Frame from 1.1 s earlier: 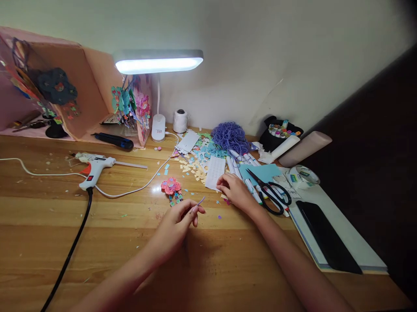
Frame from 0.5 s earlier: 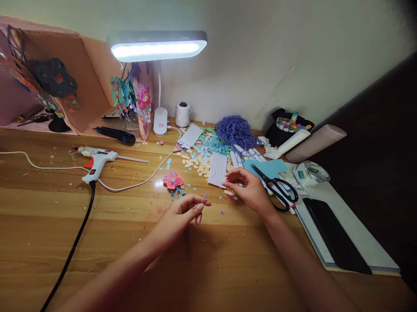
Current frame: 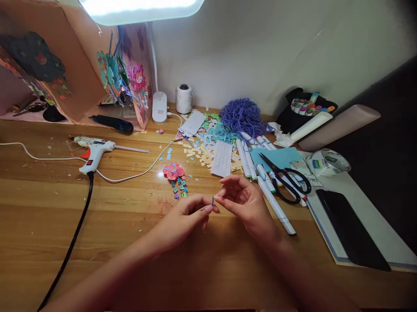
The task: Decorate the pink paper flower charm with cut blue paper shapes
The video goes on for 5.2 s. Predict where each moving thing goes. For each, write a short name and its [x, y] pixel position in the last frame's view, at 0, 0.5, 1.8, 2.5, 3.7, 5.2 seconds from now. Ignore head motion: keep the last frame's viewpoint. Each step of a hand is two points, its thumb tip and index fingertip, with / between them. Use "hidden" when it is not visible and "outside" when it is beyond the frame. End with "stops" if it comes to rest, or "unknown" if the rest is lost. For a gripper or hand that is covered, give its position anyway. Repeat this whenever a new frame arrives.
pink paper flower charm: [174, 172] [174, 172] [174, 172] [174, 172] [175, 173] [198, 184]
short purple yarn strand: [212, 202] [214, 205] [213, 201] [212, 201] [271, 211] [257, 184]
left hand: [218, 207]/[217, 215] [218, 210]/[216, 218] [212, 205]/[219, 207] [207, 208]/[213, 210] [185, 176]/[165, 164] [202, 185]/[201, 177]
right hand: [216, 198]/[222, 184] [216, 201]/[223, 177] [215, 199]/[223, 193] [216, 203]/[218, 195] [311, 185]/[290, 198] [274, 175]/[274, 175]

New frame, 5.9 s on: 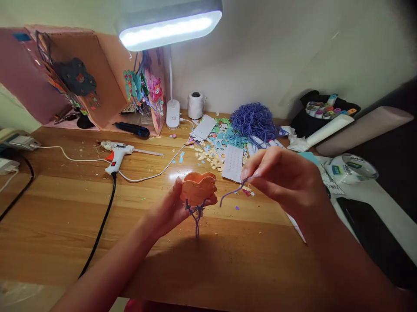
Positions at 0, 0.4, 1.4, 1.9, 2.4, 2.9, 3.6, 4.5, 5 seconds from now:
pink paper flower charm: [199, 189] [186, 195] [213, 212] [214, 213] [206, 216] [207, 212] [205, 217] [204, 218] [205, 209]
short purple yarn strand: [234, 191] [222, 190] [224, 212] [223, 213] [222, 214] [220, 214] [219, 219] [218, 218] [217, 212]
left hand: [180, 176]/[209, 180] [159, 185]/[205, 183] [218, 201]/[223, 211] [222, 206]/[222, 212] [224, 208]/[219, 213] [214, 192]/[220, 215] [216, 189]/[225, 217] [216, 191]/[223, 223] [203, 178]/[220, 213]
right hand: [249, 179]/[261, 181] [228, 176]/[240, 178] [232, 210]/[228, 213] [236, 214]/[223, 217] [230, 203]/[224, 209] [233, 215]/[218, 210] [228, 210]/[216, 211] [222, 204]/[213, 212] [220, 198]/[218, 204]

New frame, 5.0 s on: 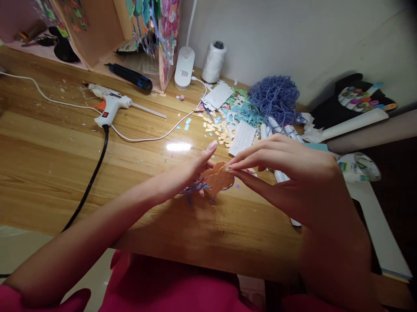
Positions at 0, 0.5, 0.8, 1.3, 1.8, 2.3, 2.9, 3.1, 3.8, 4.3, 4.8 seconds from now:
pink paper flower charm: [218, 179] [220, 172] [219, 167] [215, 168] [212, 168] [212, 168] [209, 165] [209, 166] [211, 163] [219, 167] [224, 167]
short purple yarn strand: [231, 184] [232, 181] [223, 171] [226, 174] [224, 174] [223, 169] [217, 166] [216, 164] [221, 163] [229, 176] [235, 173]
left hand: [221, 143]/[230, 186] [225, 168]/[219, 163] [222, 163]/[225, 164] [223, 161]/[223, 166] [223, 161]/[223, 168] [221, 165]/[225, 167] [213, 163]/[213, 175] [212, 162]/[209, 172] [214, 164]/[214, 171] [223, 161]/[219, 166] [223, 163]/[230, 162]
right hand: [237, 169]/[234, 176] [236, 163]/[235, 168] [235, 167]/[232, 167] [236, 164]/[232, 170] [237, 161]/[230, 167] [235, 163]/[227, 169] [234, 172]/[216, 170] [241, 174]/[216, 168] [251, 157]/[238, 143] [233, 160]/[232, 157] [233, 158]/[234, 160]

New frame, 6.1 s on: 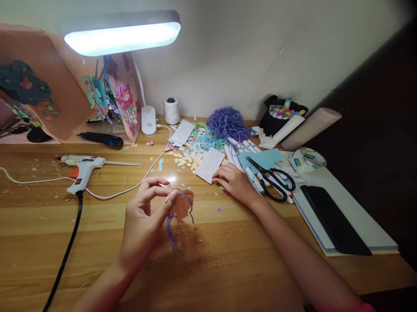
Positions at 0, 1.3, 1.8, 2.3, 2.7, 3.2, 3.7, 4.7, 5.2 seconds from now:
pink paper flower charm: [180, 205] [180, 206] [187, 209] [197, 211] [196, 221] [192, 215] [193, 206] [186, 203] [190, 205]
short purple yarn strand: [190, 203] [191, 202] [194, 201] [204, 201] [207, 203] [211, 203] [211, 199] [199, 202] [204, 202]
left hand: [175, 193]/[176, 198] [180, 193]/[181, 198] [185, 195]/[185, 203] [195, 202]/[193, 209] [196, 201]/[194, 215] [199, 202]/[193, 210] [200, 207]/[196, 202] [198, 205]/[189, 199] [203, 208]/[197, 203]
right hand: [214, 179]/[213, 182] [207, 190]/[214, 191] [194, 217]/[208, 204] [209, 206]/[222, 199] [213, 204]/[224, 190] [217, 197]/[225, 187] [219, 195]/[227, 184] [219, 199]/[238, 188] [206, 215]/[212, 209]

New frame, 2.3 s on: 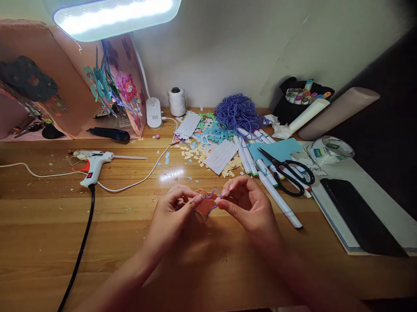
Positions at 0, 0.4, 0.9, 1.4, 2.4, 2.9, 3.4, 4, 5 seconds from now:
pink paper flower charm: [205, 205] [204, 215] [200, 209] [200, 200] [193, 196] [198, 199] stops
left hand: [203, 196]/[200, 203] [203, 195]/[202, 209] [206, 196]/[201, 203] [208, 201]/[203, 196] [206, 199]/[197, 193] [211, 202]/[204, 197] [212, 203]/[207, 196] [207, 200]/[203, 190] [210, 201]/[205, 192]
right hand: [218, 200]/[232, 193] [222, 198]/[234, 184] [226, 191]/[235, 180] [229, 188]/[237, 177] [228, 193]/[250, 182] [215, 210]/[221, 204] [216, 208]/[220, 200] [222, 200]/[220, 203] [211, 200]/[208, 200]

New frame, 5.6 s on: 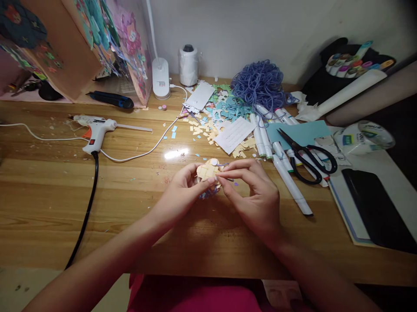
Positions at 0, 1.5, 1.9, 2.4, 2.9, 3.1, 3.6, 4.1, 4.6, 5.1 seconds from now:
pink paper flower charm: [208, 172] [209, 169] [207, 168] [211, 170] [210, 169] [210, 171] [214, 174] [217, 178] stops
short purple yarn strand: [225, 171] [223, 162] [223, 161] [224, 164] [222, 163] [226, 174] [229, 163] stops
left hand: [220, 177]/[218, 169] [222, 176]/[219, 167] [220, 176]/[218, 165] [221, 177]/[219, 164] [221, 175]/[217, 168] [222, 176]/[217, 165] [219, 186]/[219, 172] [219, 187]/[222, 177] [218, 186]/[221, 175] [219, 186]/[222, 178]
right hand: [222, 178]/[218, 176] [230, 180]/[218, 174] [222, 183]/[218, 172] [226, 179]/[218, 173] [226, 181]/[216, 176] [233, 173]/[230, 162] [229, 179]/[229, 174] [231, 179]/[232, 179] [229, 180]/[228, 178] [235, 176]/[227, 181]

